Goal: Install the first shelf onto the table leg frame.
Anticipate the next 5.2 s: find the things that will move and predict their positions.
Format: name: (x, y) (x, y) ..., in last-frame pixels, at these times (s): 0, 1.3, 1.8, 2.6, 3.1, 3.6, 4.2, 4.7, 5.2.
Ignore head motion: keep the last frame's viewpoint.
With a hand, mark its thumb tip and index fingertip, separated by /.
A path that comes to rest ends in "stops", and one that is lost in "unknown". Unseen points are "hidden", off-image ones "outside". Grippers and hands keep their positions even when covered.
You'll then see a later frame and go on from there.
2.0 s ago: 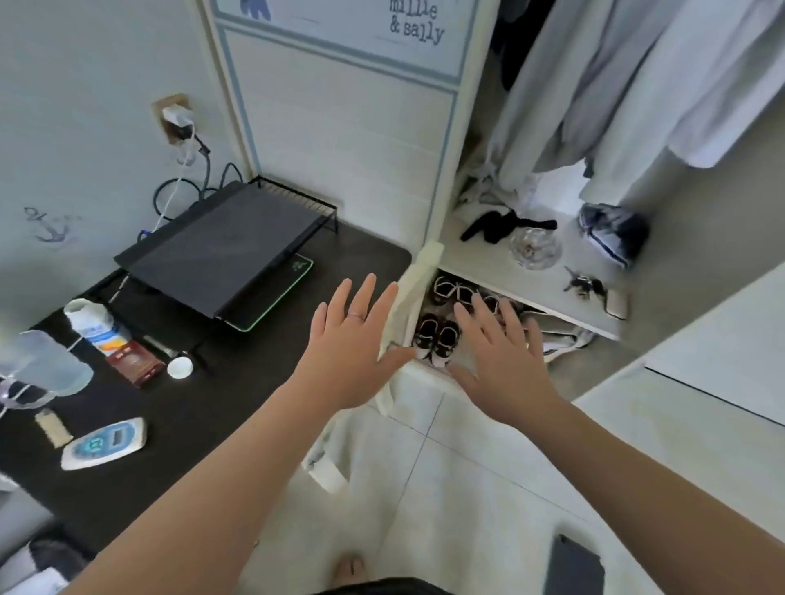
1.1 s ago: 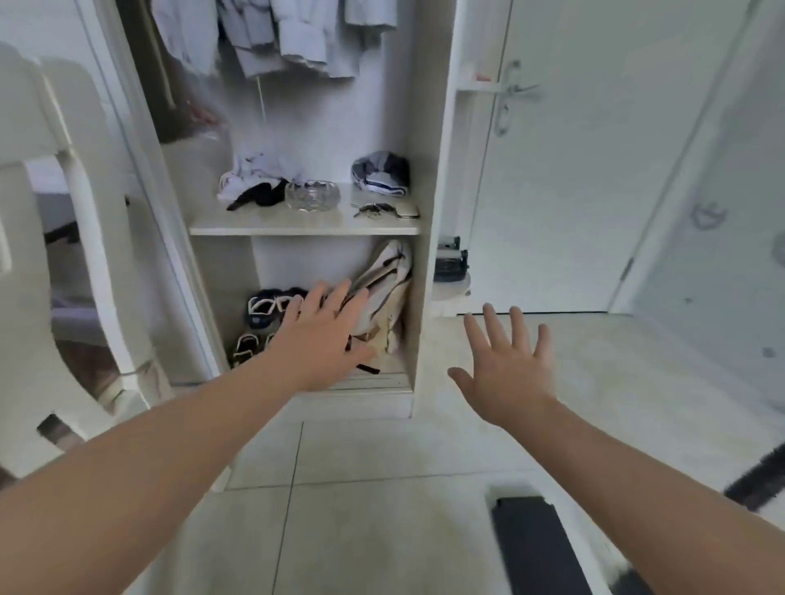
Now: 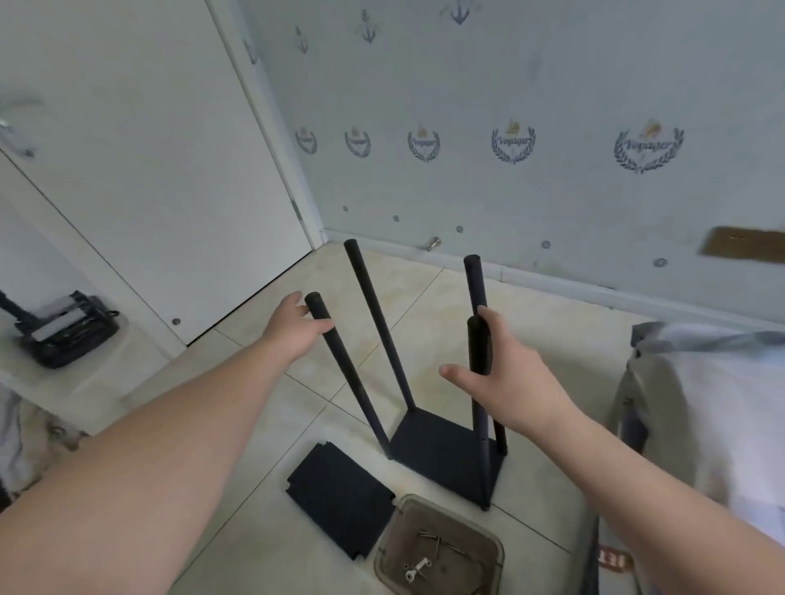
black four-legged table frame: (442, 442) outside outside outside outside outside stops
black notched shelf panel: (341, 498) (341, 498) (341, 498) (341, 498) (341, 498) (341, 498) (341, 498) (349, 496) (328, 445)
left hand: (332, 321)/(302, 295) outside outside outside outside outside (319, 590)/(310, 586) (343, 544)/(342, 542) (296, 526)/(286, 513)
right hand: (441, 365)/(477, 308) outside/(49, 581) outside outside outside outside/(203, 545) (341, 502)/(336, 472) (357, 498)/(360, 484) (339, 467)/(345, 458)

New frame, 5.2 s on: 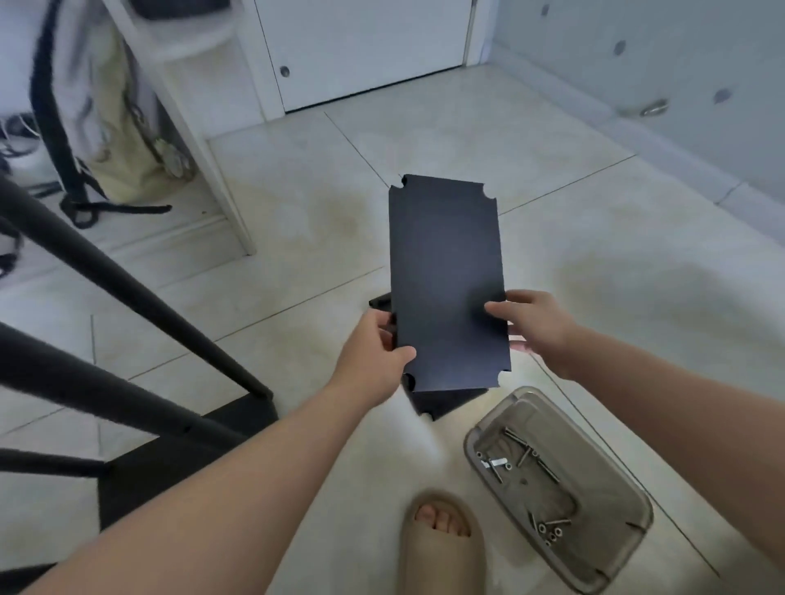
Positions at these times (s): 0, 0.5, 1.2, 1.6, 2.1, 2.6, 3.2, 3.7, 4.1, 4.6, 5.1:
black notched shelf panel: (448, 282) outside hidden hidden outside outside outside outside outside outside outside

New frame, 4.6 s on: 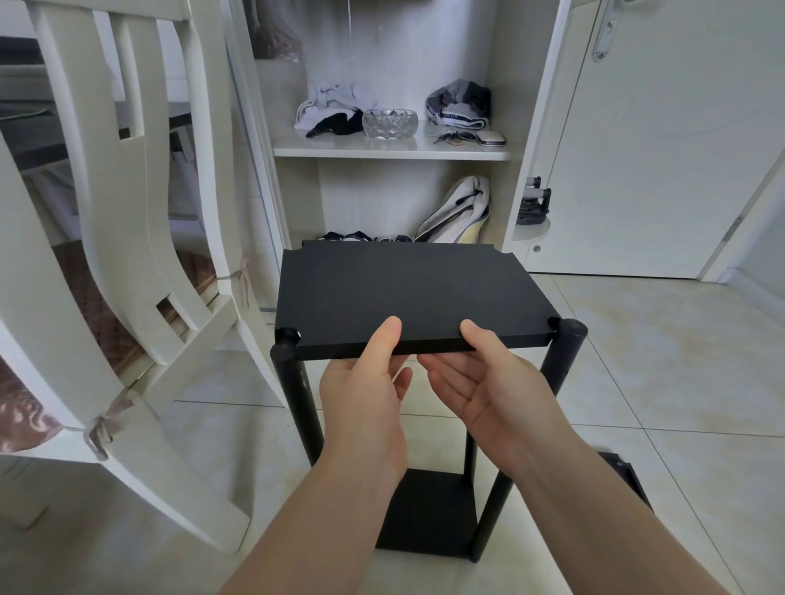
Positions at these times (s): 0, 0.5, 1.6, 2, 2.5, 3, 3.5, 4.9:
black four-legged table frame: (429, 510) (429, 510) (429, 510) (429, 510) (421, 527) (419, 529) (418, 530) (428, 515)
black notched shelf panel: (413, 297) (391, 283) (436, 319) (454, 321) (460, 320) (460, 329) (465, 341) (460, 345)
left hand: (393, 321)/(388, 316) (366, 318)/(362, 309) (403, 321)/(392, 316) (447, 335)/(440, 341) (371, 367)/(350, 356) (349, 377)/(344, 376) (339, 393)/(340, 398) (345, 254)/(352, 268)
right hand: (458, 322)/(435, 328) (439, 321)/(416, 322) (467, 351)/(444, 351) (485, 352)/(464, 352) (490, 352)/(477, 355) (481, 361)/(475, 362) (482, 371)/(475, 372) (490, 376)/(475, 374)

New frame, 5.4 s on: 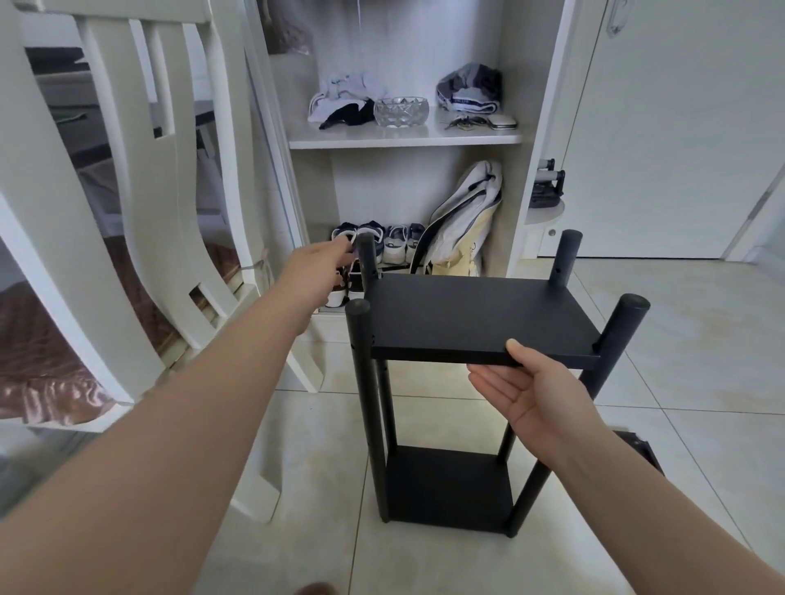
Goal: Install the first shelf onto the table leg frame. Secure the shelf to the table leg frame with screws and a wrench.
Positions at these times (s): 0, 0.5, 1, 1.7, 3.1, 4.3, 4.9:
black four-legged table frame: (449, 486) (449, 486) (449, 486) (449, 486) (340, 438) (356, 432) (360, 417)
black notched shelf panel: (478, 319) (480, 319) (476, 347) (468, 392) (450, 381) (487, 445) (485, 457)
left hand: (345, 236)/(358, 245) (439, 353)/(444, 372) (440, 369)/(431, 373) (428, 424)/(418, 445) (410, 360)/(394, 333) (516, 447)/(504, 459) (503, 450)/(503, 459)
right hand: (499, 345)/(490, 345) (501, 350)/(493, 350) (506, 371)/(495, 377) (492, 432)/(483, 434) (538, 381)/(528, 359) (619, 495)/(598, 480) (598, 514)/(601, 507)

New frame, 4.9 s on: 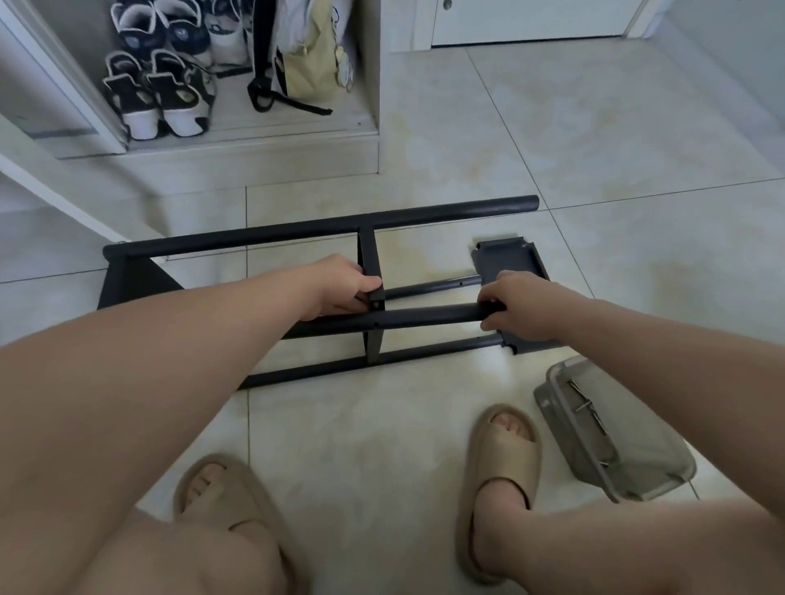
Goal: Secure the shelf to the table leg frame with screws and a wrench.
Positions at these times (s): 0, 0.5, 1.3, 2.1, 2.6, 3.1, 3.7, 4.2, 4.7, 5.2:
black four-legged table frame: (141, 280) (212, 278) (139, 283) (118, 287) (133, 295) (129, 290) stops
black notched shelf panel: (372, 292) (434, 283) (368, 292) (355, 289) (356, 309) (354, 298) stops
translucent gray plastic box: (613, 429) (613, 429) (613, 429) (613, 429) (613, 429) (613, 429) (633, 411) (628, 415) (627, 420) (598, 435)
silver screw: hidden hidden hidden hidden hidden hidden hidden hidden (590, 399) (576, 294)
left hand: (378, 281)/(379, 292) (450, 272)/(448, 279) (368, 280)/(368, 289) (355, 283)/(351, 296) (366, 258)/(349, 241) (578, 362)/(572, 357) (568, 384)/(564, 387) (563, 409)/(561, 405) (560, 414)/(551, 399) (489, 357)/(478, 352)
right hand: (480, 324)/(483, 317) (552, 317)/(560, 316) (482, 314)/(486, 312) (457, 305)/(463, 304) (505, 309)/(502, 279) (648, 394)/(641, 385) (601, 411)/(594, 395) (572, 402)/(561, 384) (587, 396)/(591, 397) (590, 298)/(594, 297)

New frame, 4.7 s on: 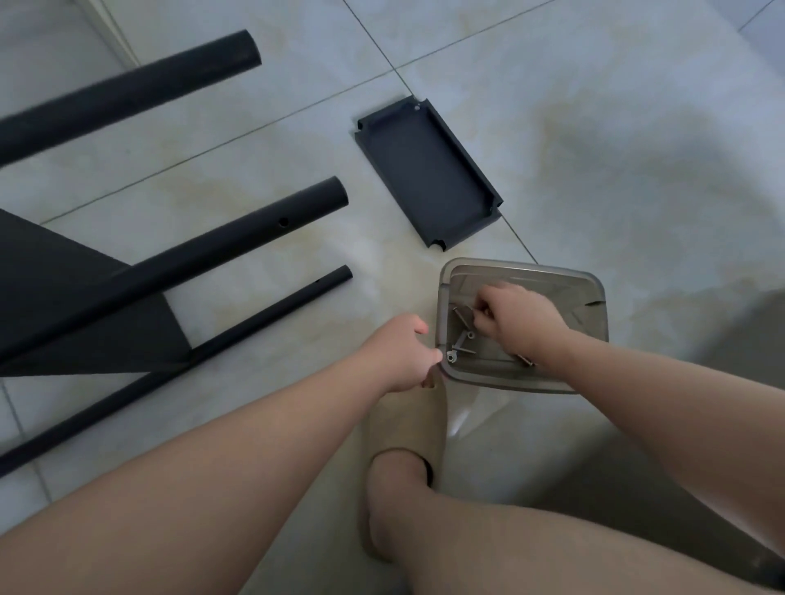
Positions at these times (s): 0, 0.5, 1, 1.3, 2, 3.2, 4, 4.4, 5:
black notched shelf panel: (74, 294) (74, 294) (74, 294) (75, 283) (92, 277) (92, 275) (97, 272) (95, 275) (102, 279)
translucent gray plastic box: (522, 326) (487, 359) stops
silver screw: (481, 312) (325, 202) outside outside outside outside outside outside outside
left hand: (438, 355)/(429, 334) (227, 369)/(224, 357) outside outside outside outside outside outside outside
right hand: (476, 309)/(482, 308) (355, 202)/(353, 199) outside outside outside outside outside outside outside

